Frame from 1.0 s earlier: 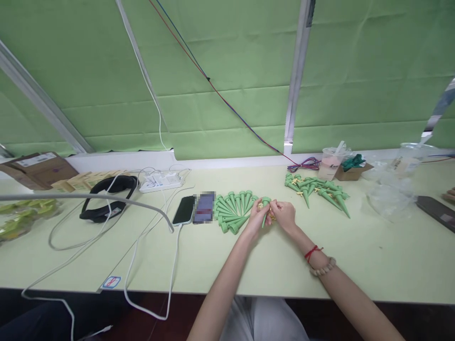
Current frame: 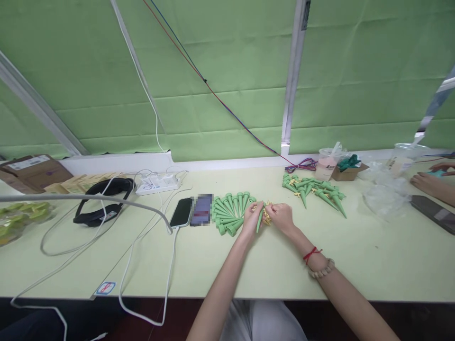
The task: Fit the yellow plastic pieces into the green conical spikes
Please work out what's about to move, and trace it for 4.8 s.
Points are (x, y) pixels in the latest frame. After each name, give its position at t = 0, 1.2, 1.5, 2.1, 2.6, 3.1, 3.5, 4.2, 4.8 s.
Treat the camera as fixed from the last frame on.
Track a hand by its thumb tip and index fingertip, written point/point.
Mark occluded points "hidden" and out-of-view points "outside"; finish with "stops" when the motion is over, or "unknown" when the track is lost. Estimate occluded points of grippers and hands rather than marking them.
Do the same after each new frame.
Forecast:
green conical spike: (261, 214) (250, 201) (250, 201) (248, 203) (253, 205) (252, 203) (250, 203) stops
yellow plastic piece: (268, 207) (258, 204) stops
left hand: (265, 200)/(264, 206) (256, 196)/(254, 195) (256, 196)/(253, 196) (255, 196)/(253, 197) (258, 202)/(255, 200) (257, 199)/(256, 198) stops
right hand: (269, 203)/(270, 218) (259, 202)/(260, 206) (258, 204)/(261, 208) (259, 203)/(260, 206) (258, 209)/(260, 211) (260, 206)/(263, 209) (259, 205)/(259, 204) stops

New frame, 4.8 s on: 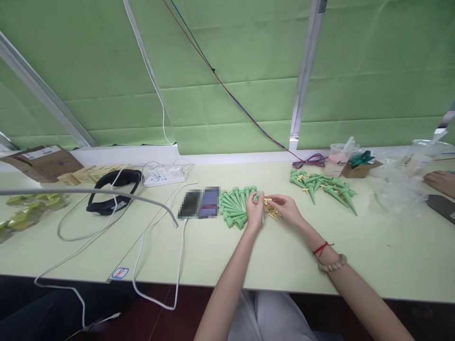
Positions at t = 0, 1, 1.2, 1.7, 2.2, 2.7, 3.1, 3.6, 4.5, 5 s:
green conical spike: (257, 199) (257, 198) (257, 198) (253, 196) (258, 197) (264, 205) stops
left hand: (264, 191)/(261, 192) (265, 193)/(261, 192) (264, 192)/(260, 192) (257, 188)/(258, 190) (263, 189)/(263, 190) (263, 189)/(265, 193) (262, 189)/(264, 188) (270, 192)/(270, 189) stops
right hand: (268, 201)/(265, 199) (268, 200)/(265, 198) (268, 201)/(266, 198) (271, 195)/(270, 193) (266, 201)/(264, 200) (271, 199)/(266, 201) (268, 195)/(265, 202) (271, 200)/(273, 203) stops

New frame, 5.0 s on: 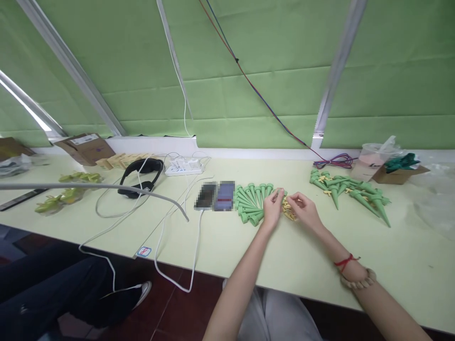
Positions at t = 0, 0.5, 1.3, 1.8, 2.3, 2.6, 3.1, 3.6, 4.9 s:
left hand: (285, 190)/(287, 190) (289, 192)/(291, 188) (285, 189)/(288, 190) (288, 195)/(289, 197) (287, 196)/(289, 198) (289, 200)/(285, 197) (285, 190)/(284, 190) (288, 193)/(286, 193) (284, 189)/(283, 187)
right hand: (287, 199)/(290, 203) (288, 196)/(286, 208) (286, 197)/(283, 205) (281, 207)/(283, 209) (282, 208)/(287, 212) (278, 211)/(286, 213) (284, 198)/(283, 204) (281, 204)/(290, 207) (286, 194)/(282, 200)

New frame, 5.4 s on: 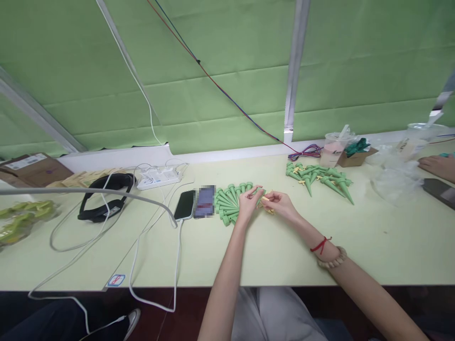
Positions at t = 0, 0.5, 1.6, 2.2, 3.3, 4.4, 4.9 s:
right hand: (259, 201)/(264, 199) (263, 198)/(259, 199) (259, 201)/(261, 206) (261, 207)/(265, 209) (260, 201)/(262, 206) (258, 201)/(269, 202) (261, 197)/(259, 204)

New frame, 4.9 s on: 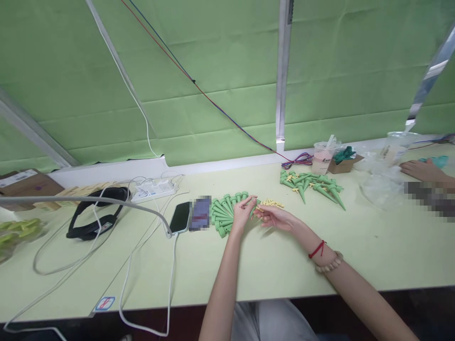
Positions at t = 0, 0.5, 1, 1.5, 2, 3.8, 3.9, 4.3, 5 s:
right hand: (256, 207)/(255, 214) (253, 207)/(256, 217) (256, 213)/(256, 218) (256, 219)/(258, 225) (257, 216)/(261, 217) (254, 210)/(259, 213) (254, 209)/(258, 212) (253, 208)/(253, 214) (255, 208)/(254, 212)

